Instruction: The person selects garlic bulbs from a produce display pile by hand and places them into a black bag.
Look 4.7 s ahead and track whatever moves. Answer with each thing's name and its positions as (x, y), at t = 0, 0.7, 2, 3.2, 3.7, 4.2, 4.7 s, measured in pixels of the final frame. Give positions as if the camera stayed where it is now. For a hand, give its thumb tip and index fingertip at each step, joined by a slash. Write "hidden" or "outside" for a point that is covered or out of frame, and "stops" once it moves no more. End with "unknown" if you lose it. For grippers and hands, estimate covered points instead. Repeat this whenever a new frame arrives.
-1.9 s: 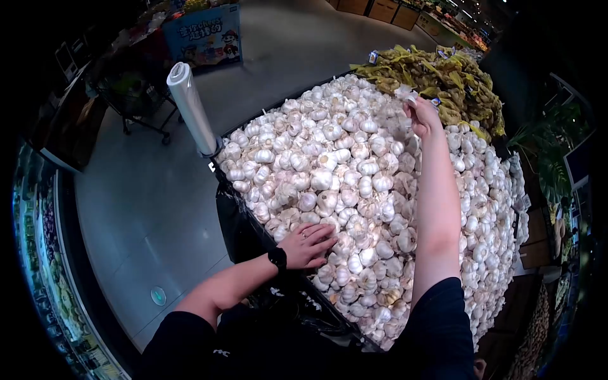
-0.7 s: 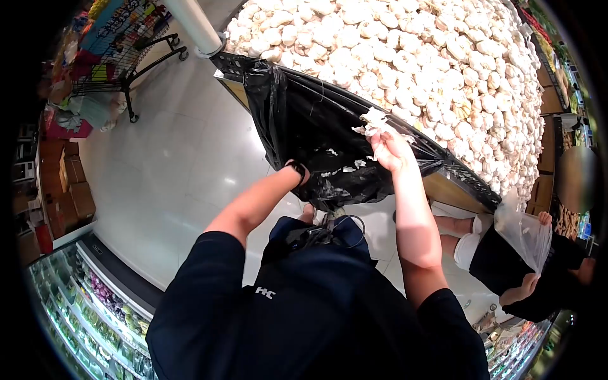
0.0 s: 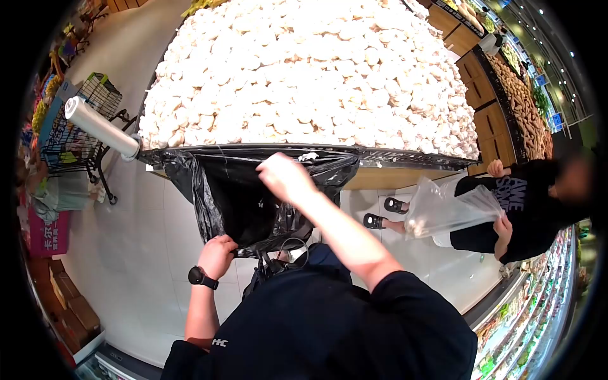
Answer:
black plastic trash bag: (249, 201) (259, 201) (328, 189) (316, 188) (390, 166) stops
left hand: (230, 253)/(235, 248) (247, 256)/(251, 240) (379, 121)/(378, 119) (300, 207)/(300, 200) (425, 159)/(427, 146) (447, 140)/(454, 129) (446, 141)/(453, 130)
right hand: (268, 174)/(267, 168) (390, 118)/(388, 115) (401, 111)/(399, 109) (390, 149)/(388, 145) (446, 137)/(449, 132) (450, 136)/(450, 136) (468, 138)/(468, 135)

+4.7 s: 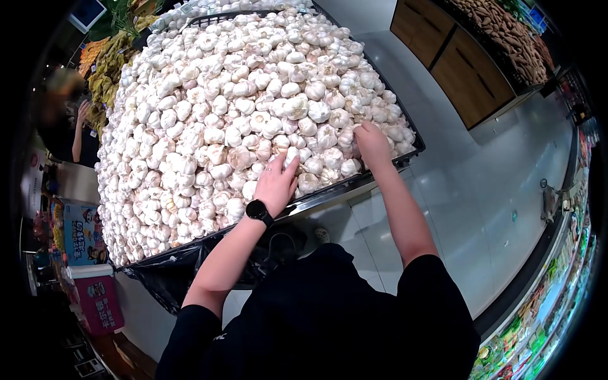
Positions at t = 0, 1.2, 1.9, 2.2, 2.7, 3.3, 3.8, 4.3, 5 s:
black plastic trash bag: (171, 277) (171, 277) (171, 277) (182, 283) (159, 303) (164, 284) (164, 278) (162, 276) (156, 274)
small garlic skin scraps: hidden hidden (405, 118) (246, 164) (188, 290) hidden hidden hidden hidden
left hand: (294, 180)/(297, 158) (291, 181)/(296, 160) (196, 264)/(183, 256) (220, 279)/(209, 272) (212, 307)/(208, 302) (210, 285)/(205, 277) (216, 272)/(213, 265) (218, 274)/(214, 266) (210, 275)/(207, 268)
right hand: (359, 136)/(357, 133) (404, 122)/(403, 122) (401, 116)/(402, 114) (249, 163)/(248, 158) (189, 287)/(188, 284) (260, 104)/(256, 96) (232, 114)/(227, 111) (225, 116)/(221, 112) (189, 129)/(190, 126)

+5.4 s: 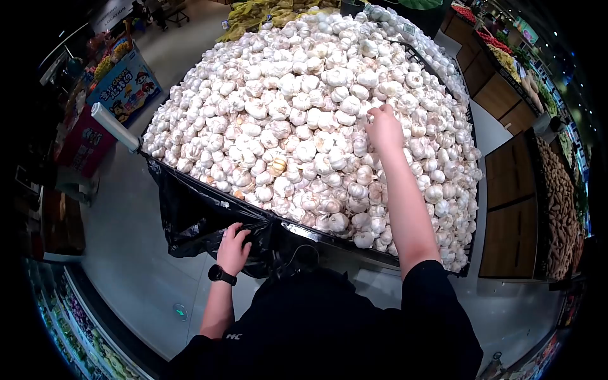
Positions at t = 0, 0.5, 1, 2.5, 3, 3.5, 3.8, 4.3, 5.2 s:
black plastic trash bag: (214, 218) (212, 221) (210, 221) (199, 227) (248, 235) (307, 235) (328, 236) stops
left hand: (249, 246)/(248, 233) (250, 247)/(252, 236) (246, 243)/(248, 234) (239, 261)/(237, 253) (299, 250)/(299, 243) (356, 255)/(356, 249) (370, 255)/(370, 249) (373, 257)/(373, 251) (373, 260)/(374, 252)
right hand: (368, 121)/(369, 117) (356, 131)/(356, 131) (348, 135)/(350, 132) (252, 216)/(253, 212) (446, 143)/(443, 138) (432, 144)/(434, 142) (430, 141)/(430, 138) (466, 173)/(466, 171) (457, 179)/(455, 179)

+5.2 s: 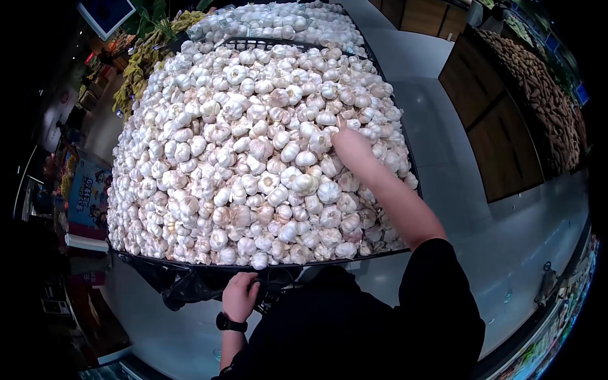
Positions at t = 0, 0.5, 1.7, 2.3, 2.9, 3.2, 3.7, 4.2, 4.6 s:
black plastic trash bag: (190, 283) (192, 282) (197, 279) (195, 277) (183, 285) (170, 291) (161, 303) (166, 306) (189, 304)
bunch of garlic skins and stems: (340, 123) (403, 123) (385, 145) (384, 142) (347, 129) (168, 245) (181, 289) hidden hidden
left hand: (257, 284)/(255, 276) (260, 283)/(258, 275) (263, 283)/(261, 274) (264, 280)/(263, 271) (216, 286)/(196, 270) (197, 291)/(176, 282) (203, 332)/(199, 330) (194, 331)/(189, 333) (218, 309)/(212, 306)
right hand: (342, 144)/(342, 144) (396, 123)/(399, 124) (387, 153)/(383, 140) (386, 151)/(381, 145) (335, 131)/(338, 129) (167, 248)/(168, 243) (184, 292)/(179, 283) (189, 276)/(188, 269) (365, 172)/(371, 155)

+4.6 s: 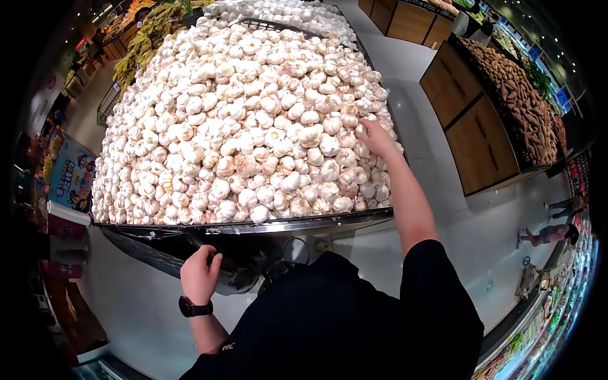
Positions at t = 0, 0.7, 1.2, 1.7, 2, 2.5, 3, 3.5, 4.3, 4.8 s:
black plastic trash bag: (185, 253) (216, 236) (216, 236) (216, 236) (216, 236) (216, 236) (216, 236) (216, 236) (216, 236) (181, 252)
left hand: (218, 257)/(212, 254) (251, 236)/(234, 225) (364, 166)/(370, 152) (361, 152)/(364, 141) (364, 146)/(363, 140) (372, 145)/(373, 143) (369, 140)/(368, 140) (374, 133)/(373, 131) (156, 261)/(153, 260) (191, 255)/(191, 254)
right hand: (360, 134)/(364, 120) (379, 163)/(383, 148) (384, 155)/(391, 141) (376, 152)/(384, 140) (378, 153)/(383, 143) (392, 143)/(393, 137) (398, 151)/(404, 138) (395, 138)/(392, 129) (373, 144)/(366, 144) (351, 114)/(349, 111)

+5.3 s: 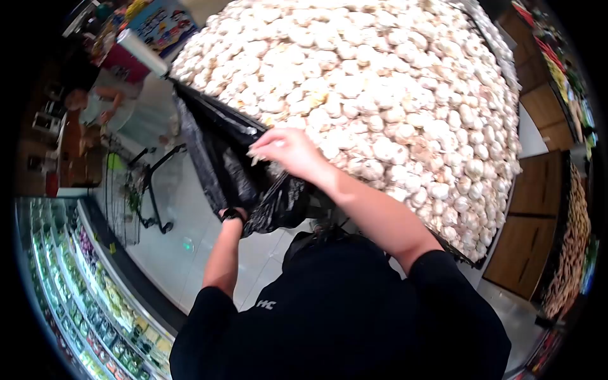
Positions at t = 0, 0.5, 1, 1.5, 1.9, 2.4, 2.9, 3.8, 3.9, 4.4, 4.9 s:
black plastic trash bag: (236, 166) (242, 168) (292, 165) (295, 175) (277, 171) (261, 168) (246, 169) (231, 166) stops
white garlic bulb: hidden hidden hidden hidden hidden hidden hidden hidden hidden (486, 176) (500, 197)
left hand: (248, 200)/(246, 198) (235, 210)/(228, 208) (301, 159)/(296, 152) (342, 185)/(338, 176) unknown
right hand: (262, 151)/(259, 148) (341, 138)/(338, 132) (502, 172)/(511, 163) (483, 141)/(481, 135) (489, 121)/(489, 116) (486, 112)/(487, 112) (465, 89)/(465, 87) (258, 184)/(250, 182) (272, 179)/(263, 173) (480, 184)/(488, 174) (500, 200)/(504, 195)

